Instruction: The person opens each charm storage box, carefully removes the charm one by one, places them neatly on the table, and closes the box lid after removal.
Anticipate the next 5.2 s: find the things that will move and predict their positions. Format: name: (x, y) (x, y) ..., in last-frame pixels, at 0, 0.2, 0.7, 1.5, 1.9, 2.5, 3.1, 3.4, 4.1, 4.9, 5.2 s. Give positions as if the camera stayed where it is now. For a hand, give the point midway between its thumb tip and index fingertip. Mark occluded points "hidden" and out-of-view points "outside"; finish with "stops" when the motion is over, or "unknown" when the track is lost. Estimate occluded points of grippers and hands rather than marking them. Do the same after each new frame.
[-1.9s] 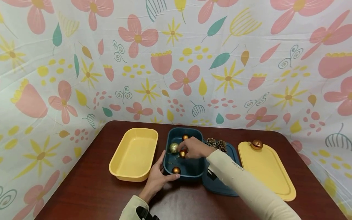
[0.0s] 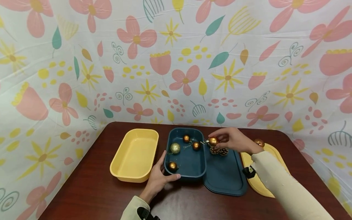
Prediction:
small copper-gold ball ornament: (213, 141) (220, 137) (233, 135) (244, 139) (247, 144) (247, 147) stops
right hand: (218, 142) (225, 138) (238, 135) (249, 140) (253, 145) (253, 147) (252, 143) (245, 139) (224, 136) (205, 133) (199, 133)

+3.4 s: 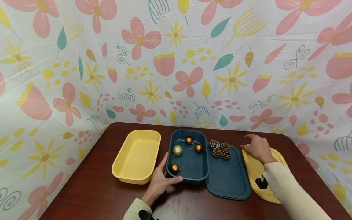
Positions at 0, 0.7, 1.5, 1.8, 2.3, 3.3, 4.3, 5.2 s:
right hand: (248, 142) (227, 138) (208, 135) (202, 135) (191, 135) (183, 144) (181, 150) (182, 149)

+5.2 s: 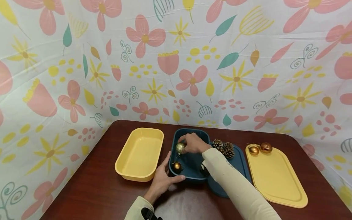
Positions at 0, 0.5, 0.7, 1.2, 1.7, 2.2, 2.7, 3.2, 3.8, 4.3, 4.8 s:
glittery gold ball ornament: (180, 148) (184, 143) (185, 143) (190, 142) (196, 139) (203, 143) (219, 143) (236, 141) (256, 141) (270, 141) (281, 149)
right hand: (185, 148) (189, 144) (190, 143) (195, 142) (200, 140) (209, 143) (224, 142) (242, 141) (262, 141) (277, 140) (287, 147)

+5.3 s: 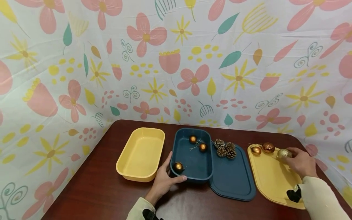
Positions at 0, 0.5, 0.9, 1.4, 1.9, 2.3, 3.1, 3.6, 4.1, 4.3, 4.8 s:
right hand: (290, 152) (291, 152) (293, 153) (294, 151) (276, 137) (260, 135) (231, 143) (217, 148) (205, 151) (201, 153) (191, 158)

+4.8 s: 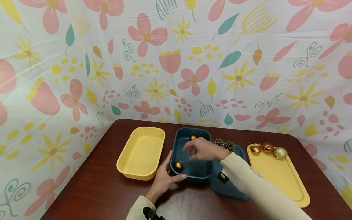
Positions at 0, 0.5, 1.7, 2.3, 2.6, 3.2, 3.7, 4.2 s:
small copper-gold ball ornament: (178, 165) (178, 165) (179, 169) (180, 169) (181, 168) (183, 165) (184, 161) (188, 158)
right hand: (191, 157) (184, 162) (184, 170) (185, 171) (186, 169) (188, 166) (188, 163) (192, 159)

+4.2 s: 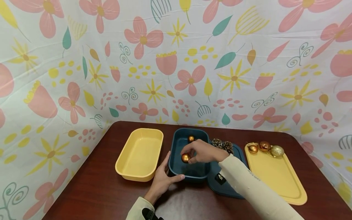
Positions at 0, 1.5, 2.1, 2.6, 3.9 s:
small copper-gold ball ornament: (185, 158) (202, 142) (214, 136) (228, 134) (260, 152)
right hand: (189, 159) (206, 142) (219, 136) (234, 133) (266, 151)

